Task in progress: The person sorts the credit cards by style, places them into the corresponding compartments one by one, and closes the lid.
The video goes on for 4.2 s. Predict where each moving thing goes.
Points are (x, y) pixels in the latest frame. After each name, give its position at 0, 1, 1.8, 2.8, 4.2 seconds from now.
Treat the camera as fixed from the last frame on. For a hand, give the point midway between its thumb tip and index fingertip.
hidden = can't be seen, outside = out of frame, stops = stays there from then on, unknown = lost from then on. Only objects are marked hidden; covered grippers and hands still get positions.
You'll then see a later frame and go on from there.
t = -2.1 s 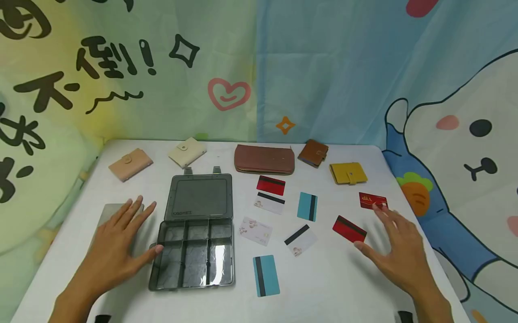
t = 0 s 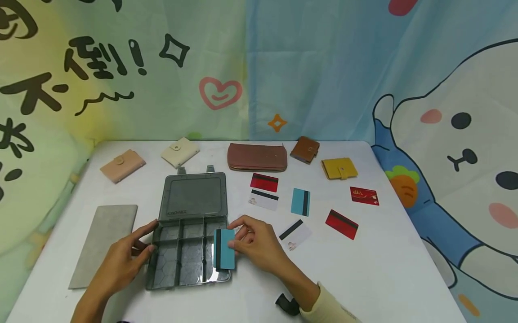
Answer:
blue card with black stripe: (224, 249) (216, 261) stops
red VIP card: (364, 196) (364, 196) (364, 195) (318, 198) (190, 261)
right hand: (235, 234) (293, 203) (358, 186) (323, 186) (227, 219)

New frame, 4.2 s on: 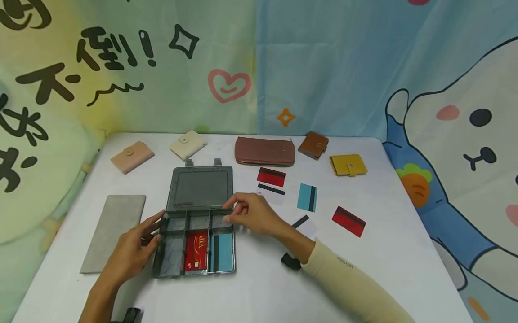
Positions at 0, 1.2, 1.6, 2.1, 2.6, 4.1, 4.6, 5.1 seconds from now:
red card with black stripe: (271, 177) (268, 179) (253, 183) (209, 228) (197, 253) stops
blue card with black stripe: (307, 197) (307, 197) (307, 197) (307, 197) (307, 197) (301, 197) (250, 225) (223, 253)
right hand: (233, 213) (275, 171) (261, 172) (221, 214) (228, 225) (311, 188) (263, 210) (237, 230)

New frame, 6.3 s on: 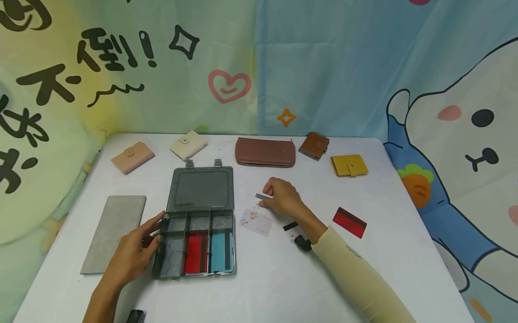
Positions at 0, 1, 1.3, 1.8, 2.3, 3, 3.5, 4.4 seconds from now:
white card with black stripe: (264, 199) (200, 237) (177, 251) (172, 254) (172, 254) (172, 254) (172, 254) hidden
white floral card: (256, 223) (256, 223) (256, 223) (256, 223) (253, 221) (251, 220) (250, 214) (175, 252)
right hand: (269, 197) (213, 220) (191, 233) (198, 232) (247, 211) (256, 220) (254, 200) (189, 233)

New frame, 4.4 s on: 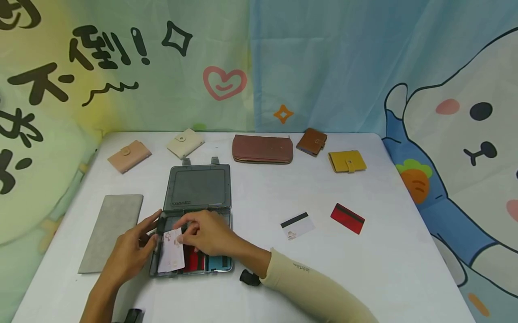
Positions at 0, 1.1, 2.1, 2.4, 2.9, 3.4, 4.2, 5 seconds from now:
red card with black stripe: (347, 218) (347, 218) (329, 211) (293, 212) (211, 242) (190, 254) stops
white card with black stripe: (297, 225) (297, 225) (297, 225) (297, 225) (297, 225) (297, 225) (291, 231) (198, 247)
right hand: (185, 232) (304, 217) (338, 201) (301, 201) (225, 226) (236, 224) (291, 225) (212, 226)

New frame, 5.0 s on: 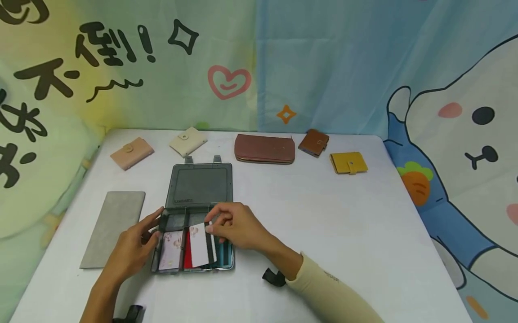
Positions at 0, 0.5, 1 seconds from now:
white card with black stripe: (202, 244) (171, 250) (170, 251)
right hand: (215, 224) (192, 236) (231, 187)

